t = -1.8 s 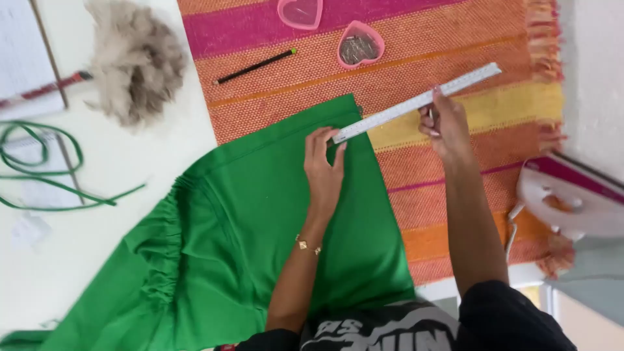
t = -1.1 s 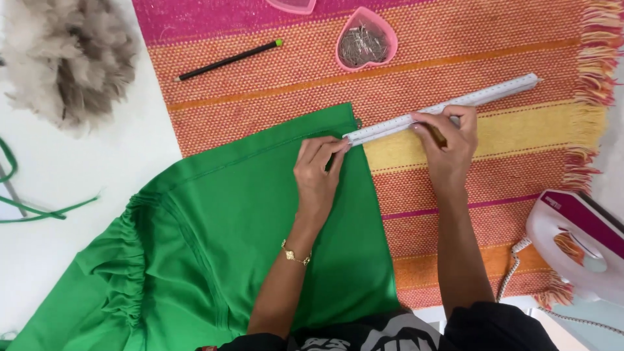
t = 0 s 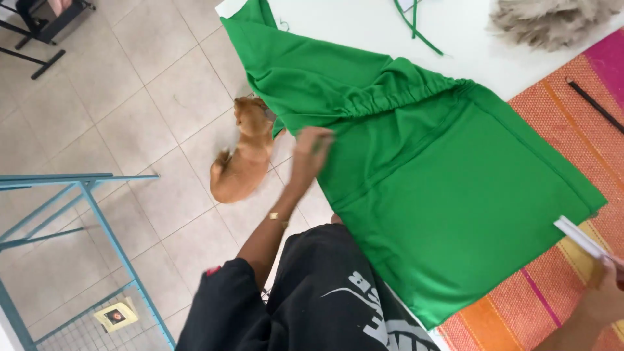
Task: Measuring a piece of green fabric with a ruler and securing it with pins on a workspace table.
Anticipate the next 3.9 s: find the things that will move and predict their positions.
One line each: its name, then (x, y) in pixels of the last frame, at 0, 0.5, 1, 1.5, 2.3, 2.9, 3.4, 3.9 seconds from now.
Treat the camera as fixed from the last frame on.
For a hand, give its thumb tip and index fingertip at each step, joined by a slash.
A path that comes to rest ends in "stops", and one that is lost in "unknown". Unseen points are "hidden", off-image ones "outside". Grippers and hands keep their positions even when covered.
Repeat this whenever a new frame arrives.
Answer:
white triangular ruler: (600, 253) (463, 198) (421, 133) (311, 58) (316, 57) stops
green fabric garment: (409, 156) (402, 142) (380, 127) (394, 144) (384, 122) stops
left hand: (330, 140)/(331, 134) (280, 124)/(278, 116) (276, 15)/(278, 10) (289, 3)/(300, 6) (272, 17)/(285, 6) stops
right hand: (608, 257)/(606, 255) (463, 199)/(470, 196) (420, 128)/(427, 131) (299, 43)/(302, 51) stops

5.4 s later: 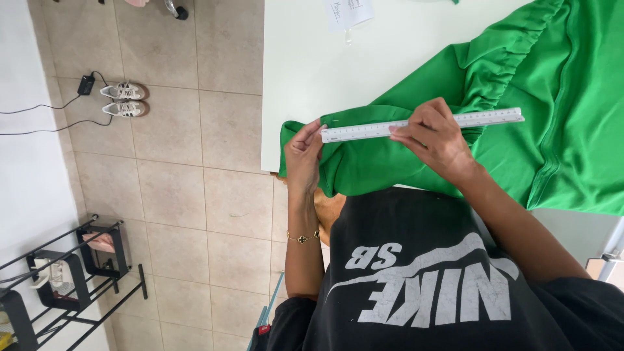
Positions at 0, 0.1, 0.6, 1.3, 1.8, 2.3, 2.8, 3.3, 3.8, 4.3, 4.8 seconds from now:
white triangular ruler: (422, 125) (421, 121) (420, 116) (417, 113) (415, 112) (510, 104) outside outside outside outside outside
green fabric garment: (534, 122) (533, 119) (534, 118) (533, 117) (533, 115) (536, 106) (503, 102) stops
left hand: (321, 133)/(320, 121) (321, 136)/(322, 124) (330, 143)/(329, 124) (320, 137)/(323, 126) (319, 138)/(322, 127) (287, 107)/(276, 84) (568, 111)/(581, 89) outside outside outside outside
right hand: (391, 133)/(396, 134) (391, 128)/(395, 128) (391, 126)/(396, 125) (386, 123)/(392, 124) (386, 121)/(391, 125) (476, 109)/(475, 109) outside outside outside outside outside

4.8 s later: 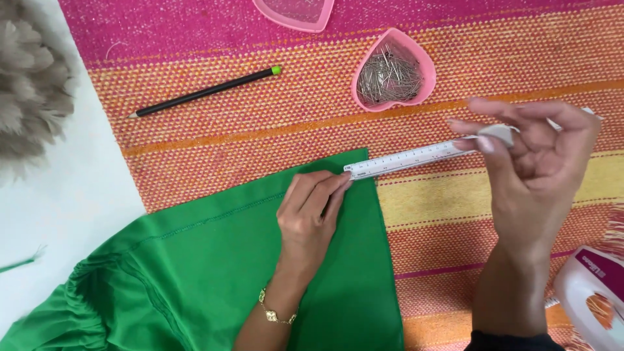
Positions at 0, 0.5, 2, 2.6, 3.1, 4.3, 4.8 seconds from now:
white triangular ruler: (471, 144) (466, 146) (483, 175) (484, 207) (481, 204) (478, 218) (463, 224)
white tailor's chalk: (495, 135) (361, 147) (478, 173) (481, 211) (481, 208) (378, 209) hidden
left hand: (350, 182)/(346, 173) (349, 184)/(348, 177) (362, 209)/(363, 208) (373, 239)/(371, 236) (370, 240)/(368, 238) (368, 241)/(369, 245) (364, 241)/(366, 244)
right hand: (487, 128)/(527, 118) (353, 160)/(359, 142) (473, 166)/(489, 171) (486, 206)/(502, 211) (486, 207)/(496, 208) (367, 207)/(376, 202) (361, 207)/(371, 209)

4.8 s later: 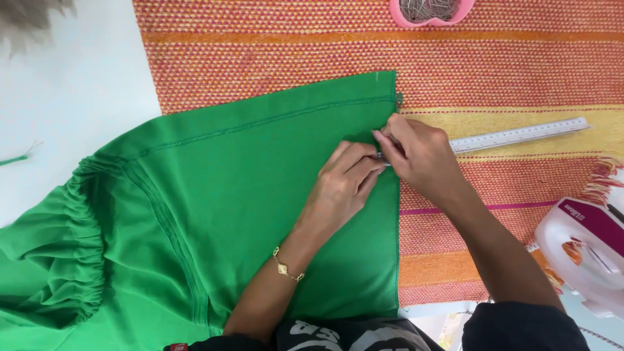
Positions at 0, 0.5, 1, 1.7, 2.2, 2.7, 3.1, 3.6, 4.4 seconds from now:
white triangular ruler: (483, 141) (484, 142) (506, 147) (499, 177) (487, 234) (484, 214) (486, 220) (491, 227) (493, 230)
white tailor's chalk: hidden hidden hidden hidden hidden hidden hidden (449, 214) (390, 205)
left hand: (381, 165)/(383, 166) (380, 165)/(383, 167) (396, 170)/(397, 158) (387, 193)/(398, 194) (386, 238)/(388, 235) stops
right hand: (377, 136)/(388, 138) (390, 111)/(398, 121) (569, 268)/(574, 277) (555, 340)/(544, 337) (464, 246)/(472, 234) (461, 207)/(469, 203) (475, 212)/(483, 206) (447, 215)/(440, 210) (384, 211)/(387, 205)

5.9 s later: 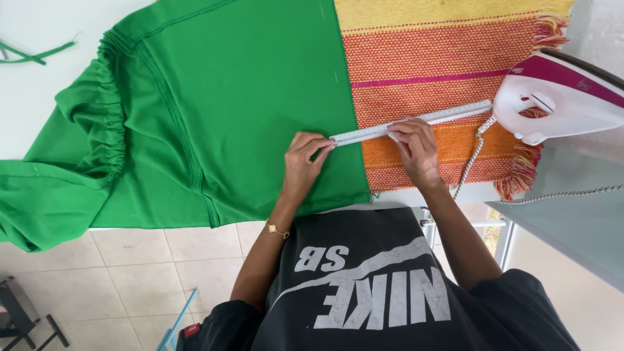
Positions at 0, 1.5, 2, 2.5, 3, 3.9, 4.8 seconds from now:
white triangular ruler: (411, 124) (320, 132) (306, 144) (303, 145) (303, 144) (301, 141) (298, 141)
white tailor's chalk: (395, 137) (368, 185) (362, 192) (357, 184) (355, 183) (353, 135) (382, 165)
left hand: (331, 144)/(332, 142) (326, 135)/(327, 114) (317, 143)/(325, 127) (312, 142)/(322, 132) stops
right hand: (392, 133)/(392, 136) (357, 189)/(362, 183) (358, 190)/(365, 187) (355, 183)/(360, 180) (352, 182)/(356, 178) (350, 139)/(357, 140) (380, 169)/(383, 172)

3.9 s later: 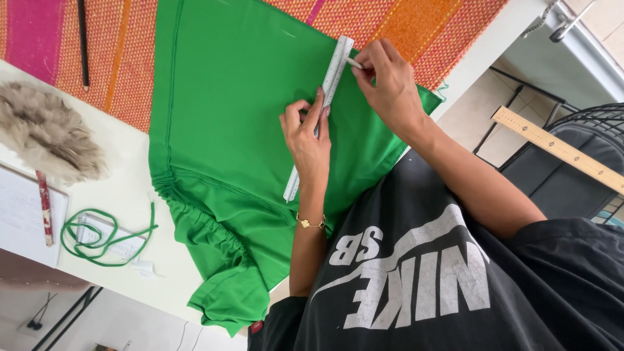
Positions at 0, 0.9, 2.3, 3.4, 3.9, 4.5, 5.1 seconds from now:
white triangular ruler: (318, 119) (316, 122) (365, 142) (364, 141) (364, 142) (386, 150) (393, 152)
white tailor's chalk: (354, 63) (411, 57) (435, 105) (406, 93) (397, 89) (438, 110) (446, 104)
left hand: (325, 108)/(322, 90) (323, 109)/(319, 92) (371, 134)/(373, 118) (371, 131)/(372, 116) (370, 131)/(371, 116) (389, 145)/(390, 130) (400, 147)/(400, 130)
right hand: (356, 68)/(361, 64) (414, 62)/(419, 63) (429, 108)/(438, 101) (406, 97)/(413, 99) (406, 95)/(408, 101) (435, 115)/(443, 107) (443, 107)/(451, 108)

